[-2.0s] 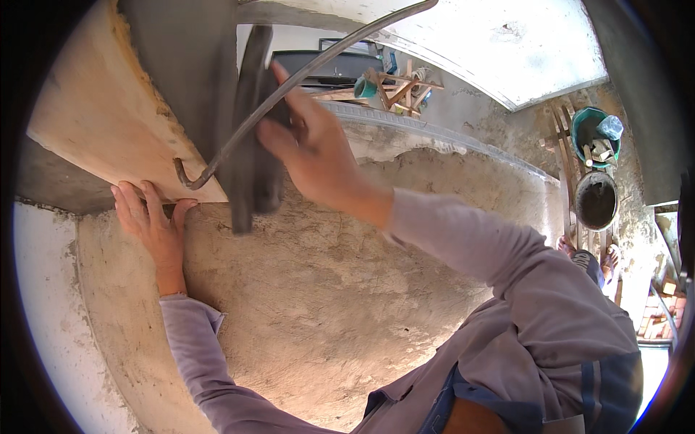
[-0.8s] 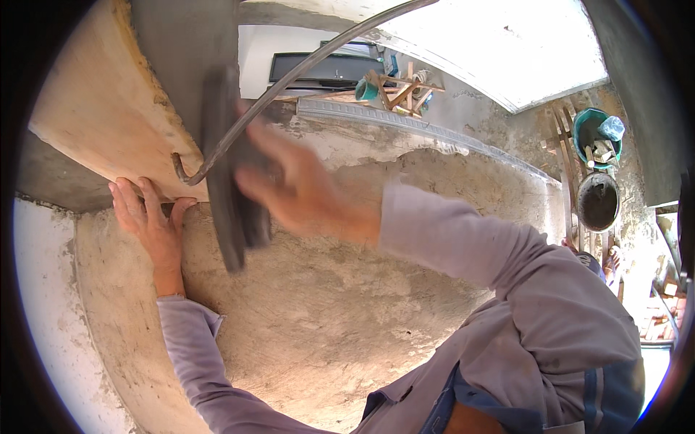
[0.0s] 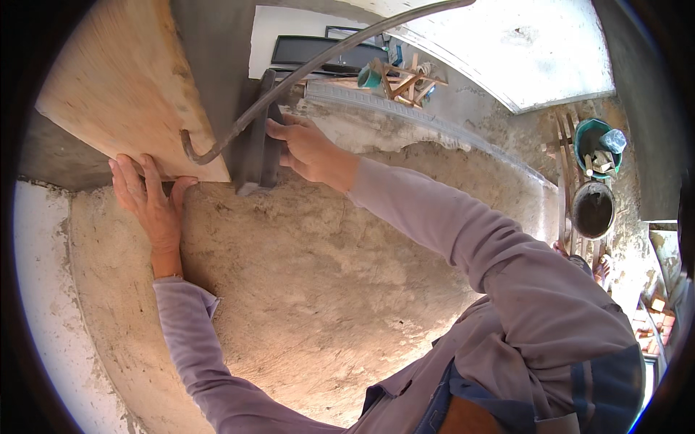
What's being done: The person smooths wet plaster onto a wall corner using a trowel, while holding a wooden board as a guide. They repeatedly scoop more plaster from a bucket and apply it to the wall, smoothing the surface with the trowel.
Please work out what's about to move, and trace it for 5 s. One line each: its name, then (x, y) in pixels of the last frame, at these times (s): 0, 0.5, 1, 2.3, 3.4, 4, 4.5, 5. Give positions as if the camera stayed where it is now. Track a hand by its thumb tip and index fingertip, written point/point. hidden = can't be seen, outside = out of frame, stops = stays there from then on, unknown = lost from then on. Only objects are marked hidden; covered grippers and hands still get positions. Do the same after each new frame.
black rectangular plastering float: (258, 136) (256, 107) (291, 113) (399, 131) (537, 246) (298, 180) (252, 156) (272, 137)
left hand: (189, 173)/(144, 150) (191, 176)/(143, 153) (192, 177)/(145, 155) (192, 186)/(120, 163) (150, 167)/(151, 140) (170, 214)/(108, 197) (196, 181)/(148, 148) (195, 177)/(151, 146)
right hand: (264, 124)/(267, 120) (273, 90)/(258, 89) (310, 99)/(300, 95) (417, 120)/(395, 108) (544, 252)/(540, 240) (311, 174)/(301, 154) (265, 141)/(259, 136) (295, 102)/(273, 93)

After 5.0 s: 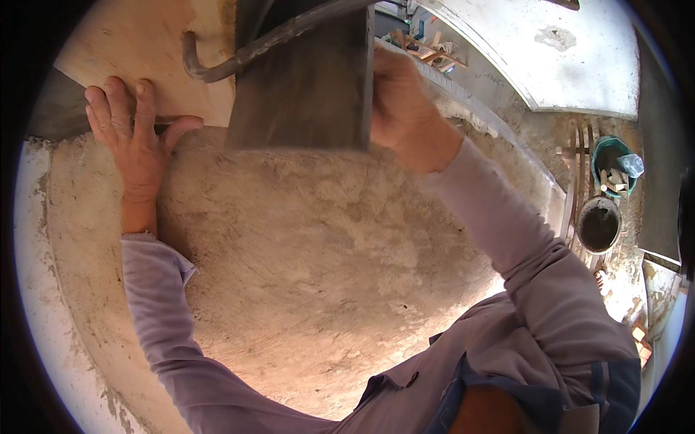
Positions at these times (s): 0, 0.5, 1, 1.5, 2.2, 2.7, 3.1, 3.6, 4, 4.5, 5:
black rectangular plastering float: (304, 78) (269, 96) (300, 82) (275, 66) (517, 156) (594, 94) (338, 17) (309, 12) outside (315, 5) outside
bent steel rebar clamp: (288, 30) (288, 30) (288, 30) (288, 30) (288, 30) (355, 69) (220, 107) (218, 114) (233, 108) (225, 115) (300, 80)
right hand: (343, 41)/(314, 29) (282, 72)/(279, 69) (319, 63)/(317, 58) (297, 46)/(287, 43) (537, 151)/(521, 143) (626, 108)/(602, 71) outside outside outside outside unknown

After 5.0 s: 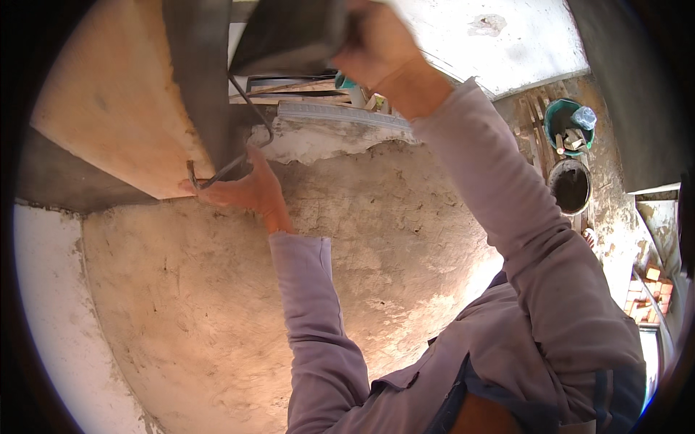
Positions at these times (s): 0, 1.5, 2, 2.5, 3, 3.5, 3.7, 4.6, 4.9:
black rectangular plastering float: (289, 35) (539, 216) (508, 180) (257, 100) (239, 108) (283, 67) (262, 115) (249, 107) (237, 107)
bent steel rebar clamp: (258, 146) (262, 154) (253, 156) (207, 185) (208, 186) (252, 151) (225, 171) (217, 179) (221, 177)
right hand: outside (533, 225)/(540, 215) (521, 182)/(513, 175) (275, 81)/(256, 83) (254, 82)/(240, 89) (315, 38)/(288, 43) (275, 92)/(260, 91) (263, 87)/(249, 85) (245, 81)/(233, 83)

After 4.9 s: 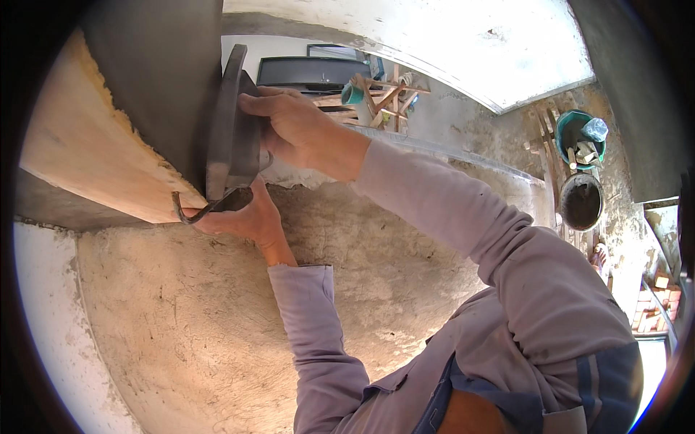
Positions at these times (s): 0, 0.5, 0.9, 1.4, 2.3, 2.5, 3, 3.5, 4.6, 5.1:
black rectangular plastering float: (231, 125) (310, 87) (236, 127) (365, 11) outside (558, 93) (586, 238) hidden (627, 148) hidden
bent steel rebar clamp: (219, 201) (247, 179) (206, 209) (238, 175) (254, 169) (261, 168) (290, 159) stops
left hand: (256, 168)/(182, 208) (249, 174)/(178, 214) (252, 166)/(182, 202) (248, 165)/(177, 203) (260, 161)/(190, 196) (261, 165)/(192, 201) (530, 209)/(510, 175) (612, 146)/(599, 128) (590, 231)/(591, 219) (138, 294)/(120, 276)
right hand: (241, 95)/(227, 96) (341, 63)/(317, 61) (247, 98)/(232, 103) outside unknown

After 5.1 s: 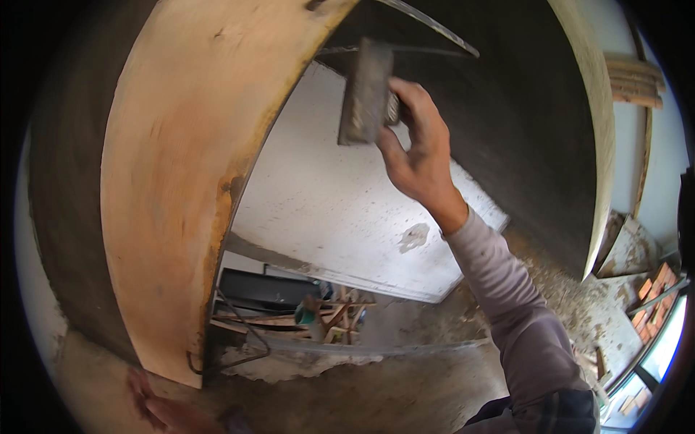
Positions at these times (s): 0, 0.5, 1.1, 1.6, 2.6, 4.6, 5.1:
black rectangular plastering float: (367, 93) (285, 119) (339, 65) (242, 221) (229, 324) (480, 375) (490, 378)
left hand: (143, 395)/(122, 380) (126, 306)/(89, 247) (128, 307)/(95, 246) (132, 303)/(98, 240) (141, 296)/(107, 241) (471, 384)/(480, 379) (480, 385)/(487, 381)
right hand: (373, 129)/(380, 86) (316, 130)/(312, 90) (345, 86)/(360, 52) (270, 229)/(250, 205) (241, 311)/(228, 306) (490, 370)/(486, 367) (495, 311)/(496, 301)

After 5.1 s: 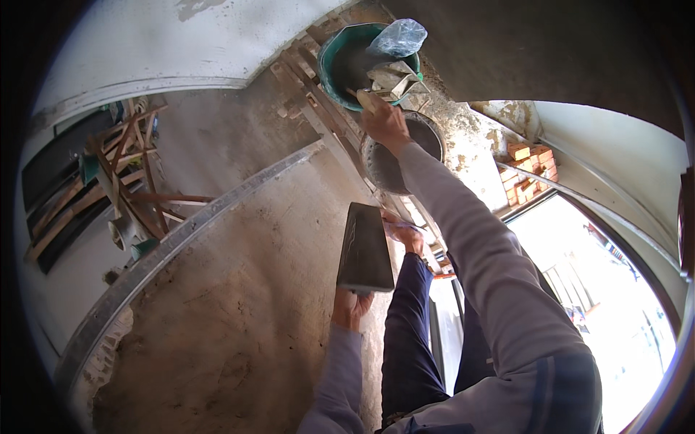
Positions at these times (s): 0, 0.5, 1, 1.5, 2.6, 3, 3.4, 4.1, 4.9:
black rectangular plastering float: (365, 250) (387, 198) (385, 207) (373, 198) (372, 226) (380, 201) (378, 203) (358, 96) (418, 105)
pointed steel trowel with wooden handle: (361, 97) (431, 198) (418, 198) (430, 205) (447, 162) (450, 161) (465, 178) (437, 164) (517, 204)
left hand: (350, 265)/(359, 254) (372, 201)/(382, 197) (373, 209)/(376, 204) (361, 205)/(368, 201) (354, 233)/(357, 217) (368, 208)/(363, 183) (369, 205)/(361, 185) (358, 90)/(342, 84) (455, 195)/(439, 168)
right hand: (364, 113)/(366, 94) (456, 246)/(460, 221) (443, 238)/(439, 214) (461, 247)/(456, 223) (480, 233)/(473, 208) (480, 210)/(472, 194) (482, 224)/(479, 202) (433, 204)/(424, 182) (470, 197)/(467, 186)

